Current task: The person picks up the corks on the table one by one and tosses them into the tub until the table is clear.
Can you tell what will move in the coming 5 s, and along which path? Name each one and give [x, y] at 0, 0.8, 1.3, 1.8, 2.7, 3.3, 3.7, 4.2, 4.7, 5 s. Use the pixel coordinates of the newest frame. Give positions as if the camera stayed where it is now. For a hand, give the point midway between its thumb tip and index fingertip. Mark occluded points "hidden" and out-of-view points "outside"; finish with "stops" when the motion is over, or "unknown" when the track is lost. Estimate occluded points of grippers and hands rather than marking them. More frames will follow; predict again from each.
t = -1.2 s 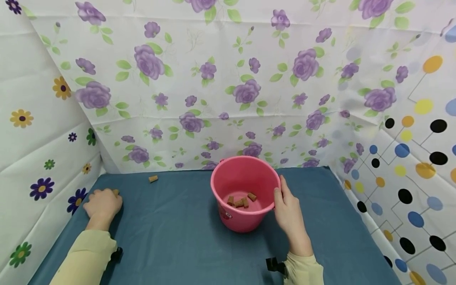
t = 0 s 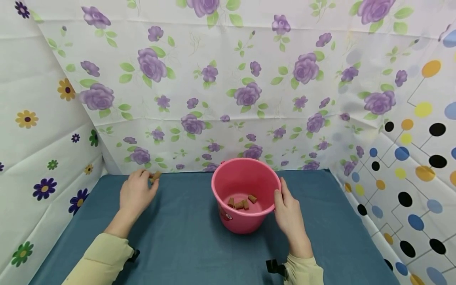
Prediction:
small brown cork: [155, 176] [202, 174] [229, 173] [247, 175] [249, 176] [252, 205] stops
left hand: [155, 179] [199, 178] [225, 178] [242, 180] [244, 181] [244, 179] [238, 178] [224, 178] [193, 182] [174, 186]

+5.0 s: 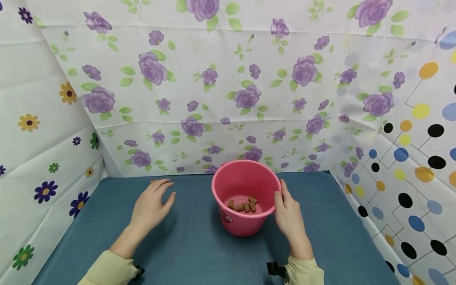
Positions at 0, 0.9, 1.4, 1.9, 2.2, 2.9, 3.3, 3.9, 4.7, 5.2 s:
small brown cork: [155, 182] [155, 182] [155, 182] [155, 183] [154, 183] [152, 184] [152, 184] [154, 183] [168, 180] [190, 177]
left hand: [174, 188] [149, 183] [151, 183] [152, 184] [150, 185] [149, 186] [150, 186] [152, 185] [167, 181] [187, 179]

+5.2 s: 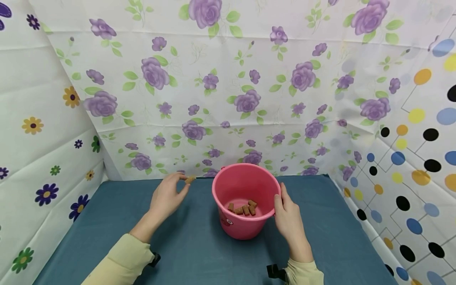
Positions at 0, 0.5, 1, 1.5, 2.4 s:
small brown cork: [190, 180] [205, 178] [226, 173] [243, 176] [258, 212]
left hand: [188, 181] [203, 179] [222, 175] [238, 179] unknown

